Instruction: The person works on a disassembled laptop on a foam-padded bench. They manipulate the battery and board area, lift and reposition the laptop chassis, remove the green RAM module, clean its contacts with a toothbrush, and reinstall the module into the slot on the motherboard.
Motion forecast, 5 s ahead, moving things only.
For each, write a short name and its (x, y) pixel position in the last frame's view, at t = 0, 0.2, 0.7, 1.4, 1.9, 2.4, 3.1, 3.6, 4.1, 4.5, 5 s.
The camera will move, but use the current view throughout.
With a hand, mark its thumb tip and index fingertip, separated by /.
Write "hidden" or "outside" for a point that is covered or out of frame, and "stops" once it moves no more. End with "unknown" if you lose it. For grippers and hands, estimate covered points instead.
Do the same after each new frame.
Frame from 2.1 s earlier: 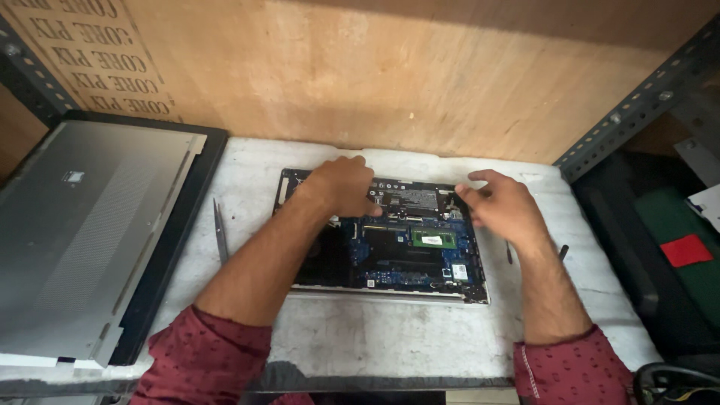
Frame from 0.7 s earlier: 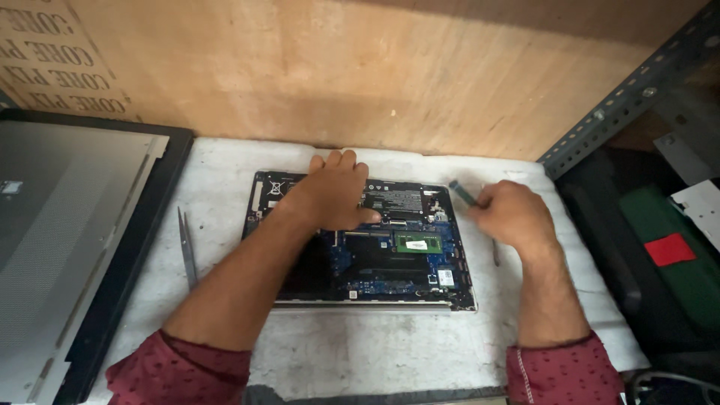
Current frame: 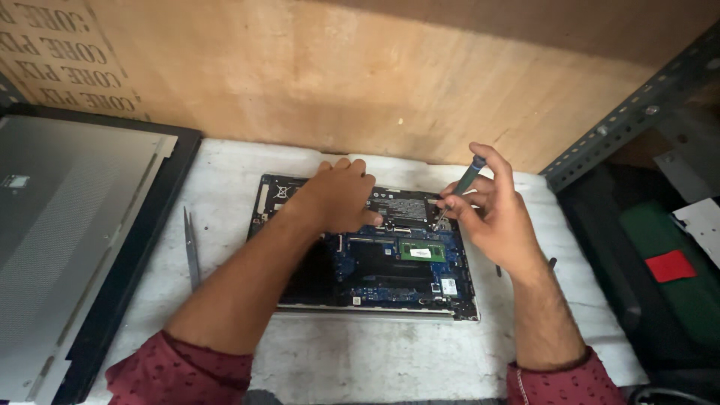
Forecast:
dark green precision screwdriver: (461, 188) (464, 186) (458, 188) (460, 187) (462, 187) (470, 188) (479, 196) (479, 197) (485, 197) (523, 196) (496, 240)
left hand: (378, 224)/(363, 194) (376, 223)/(363, 194) (373, 224)/(363, 197) (373, 225)/(363, 196) (375, 222)/(365, 193) (375, 223)/(365, 193) (360, 227)/(351, 194) (359, 225)/(357, 179) (364, 227)/(367, 178) (364, 226)/(373, 178) (364, 224)/(363, 188)
right hand: (451, 201)/(474, 146) (451, 199)/(475, 146) (446, 203)/(469, 148) (447, 202)/(471, 147) (455, 201)/(470, 150) (469, 194)/(483, 156) (467, 187)/(491, 174) (469, 192)/(489, 174) (476, 196)/(496, 169) (520, 189)/(543, 185) (498, 256)/(511, 250)

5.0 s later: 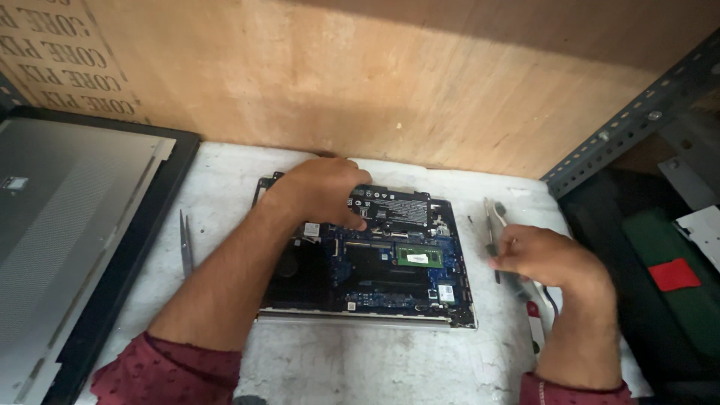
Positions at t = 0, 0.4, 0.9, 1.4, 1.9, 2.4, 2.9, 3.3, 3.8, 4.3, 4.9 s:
dark green precision screwdriver: (494, 249) (488, 262) (478, 283) stops
green RAM module: (420, 258) (420, 258) (420, 258) (419, 259) (420, 257) (422, 263) (434, 230) (393, 239) (385, 257) (355, 209) (356, 250)
white and blue toothbrush: (503, 226) (503, 226) (503, 226) (503, 226) (503, 226) (503, 226) (503, 226) (503, 226) (503, 226) (503, 226) (512, 256)
left hand: (358, 230)/(358, 194) (360, 226)/(360, 188) (360, 219)/(366, 183) (400, 256)/(389, 203) (393, 259)/(398, 194) (398, 273)/(416, 225) (436, 223)/(439, 221) (379, 241)/(387, 217) (371, 302)/(395, 218) (358, 247)/(354, 177) (327, 268)/(388, 218)
right hand: (495, 265)/(509, 259) (417, 226)/(427, 210) (450, 241)/(445, 234) (443, 259)/(449, 255) (445, 261)/(448, 254) (450, 270)/(444, 257) (454, 219)/(448, 216) (417, 227)/(411, 220) (423, 229)/(416, 238) (385, 281)/(382, 281) (499, 225)/(510, 208)

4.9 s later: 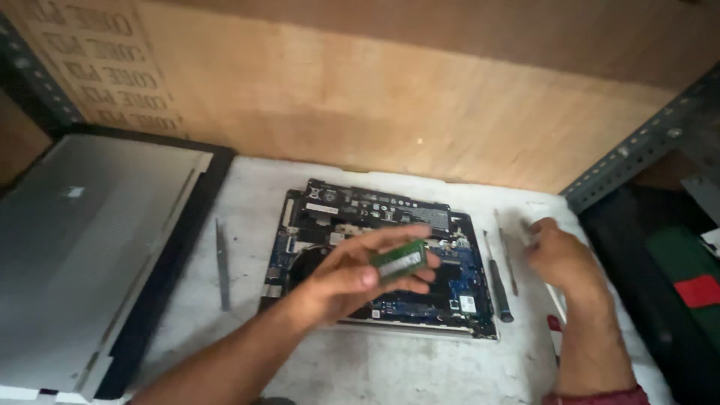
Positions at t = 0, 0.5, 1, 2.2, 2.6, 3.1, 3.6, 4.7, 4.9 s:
green RAM module: (399, 262) (407, 260) (405, 265) (395, 276) (395, 275) (396, 272) (400, 264) stops
white and blue toothbrush: (546, 272) (458, 285) (446, 252) (428, 288) (434, 289) (450, 282) (411, 305) (411, 304) (400, 304)
left hand: (375, 279)/(427, 232) (397, 299)/(423, 220) (395, 302)/(421, 223) (368, 312)/(424, 240) (368, 313)/(424, 240) (370, 307)/(426, 234) (379, 307)/(425, 227) stops
right hand: (527, 242)/(537, 225) (451, 278)/(457, 241) (445, 265)/(450, 251) (434, 302)/(432, 295) (438, 297)/(430, 295) (445, 283)/(439, 281) (411, 305)/(427, 292) (409, 311)/(418, 306) (409, 308)/(414, 306)

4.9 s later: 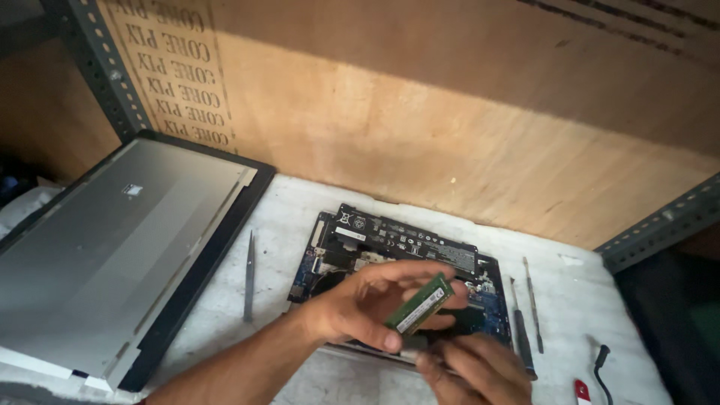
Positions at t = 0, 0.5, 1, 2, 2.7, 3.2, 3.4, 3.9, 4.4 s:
green RAM module: (420, 307) (420, 307) (421, 272) (416, 275) (416, 275) (420, 276) (419, 277) (419, 286) (435, 295)
white and blue toothbrush: (421, 358) (453, 324) (457, 326) (442, 347) (453, 325) (445, 340) (451, 331) (486, 316) (485, 350)
left hand: (395, 350)/(449, 274) (396, 339)/(449, 270) (400, 282)/(439, 245) (395, 295)/(436, 245) (392, 292)/(437, 246) (395, 296)/(439, 248) (393, 297)/(438, 249) (382, 296)/(445, 262) (447, 322)/(438, 262)
right hand: (425, 358)/(431, 357) (457, 326)/(456, 318) (443, 313)/(447, 282) (430, 333)/(429, 311) (440, 318)/(447, 295) (429, 328)/(434, 301) (435, 323)/(442, 300) (475, 313)/(482, 287) (440, 333)/(465, 312)

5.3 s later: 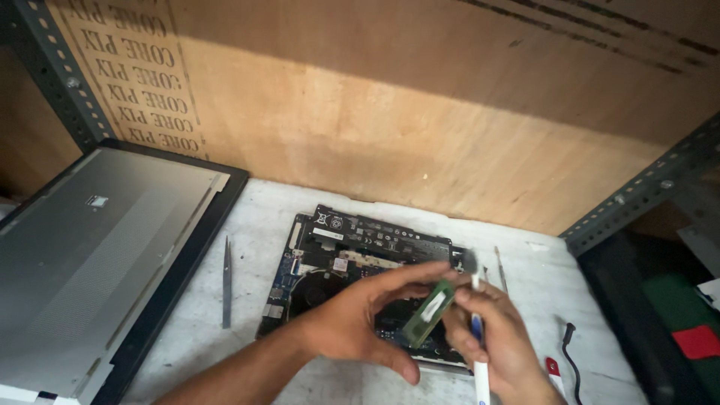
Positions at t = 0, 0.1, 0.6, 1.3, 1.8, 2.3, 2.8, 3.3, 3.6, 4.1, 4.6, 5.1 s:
green RAM module: (429, 314) (416, 321) (406, 293) (398, 284) (400, 284) (401, 286) (402, 284) stops
white and blue toothbrush: (478, 332) (469, 338) (474, 328) (421, 306) (419, 303) (420, 307) (428, 298) (444, 300) (410, 317) (428, 324) (428, 314) (421, 318)
left hand: (409, 378)/(443, 265) (409, 391)/(451, 274) (401, 348)/(429, 255) (387, 340)/(419, 247) (387, 337)/(419, 246) (388, 339)/(422, 251) (388, 334)/(421, 248) (388, 331)/(424, 246) (390, 330)/(424, 246) (387, 332)/(426, 246) (389, 331)/(424, 244) (392, 327)/(423, 243)
right hand: (465, 293)/(450, 295) (449, 298)/(435, 297) (491, 285)/(445, 278) (428, 320)/(422, 298) (431, 321)/(417, 293) (429, 316)/(421, 298) (432, 312)/(425, 292) (437, 302)/(443, 274) (415, 329)/(408, 306) (427, 325)/(430, 302) (428, 321)/(428, 295) (421, 324)/(419, 297)

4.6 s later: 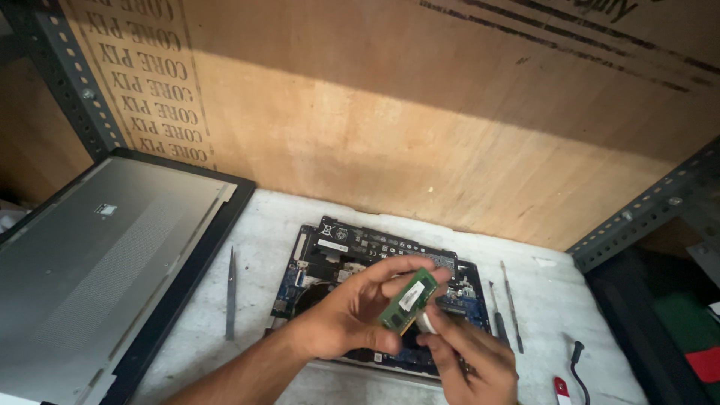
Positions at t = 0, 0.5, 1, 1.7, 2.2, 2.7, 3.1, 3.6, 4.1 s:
white and blue toothbrush: (434, 333) (426, 337) (419, 344) (415, 350) (421, 342) (419, 345) (419, 343) (455, 353) (461, 353)
right hand: (434, 341)/(434, 313) (427, 344)/(425, 316) (420, 349)/(417, 320) (411, 356)/(411, 330) (421, 348)/(419, 320) (420, 348)/(417, 325) (420, 346)/(418, 320) (430, 337)/(444, 319) (434, 337)/(450, 322)

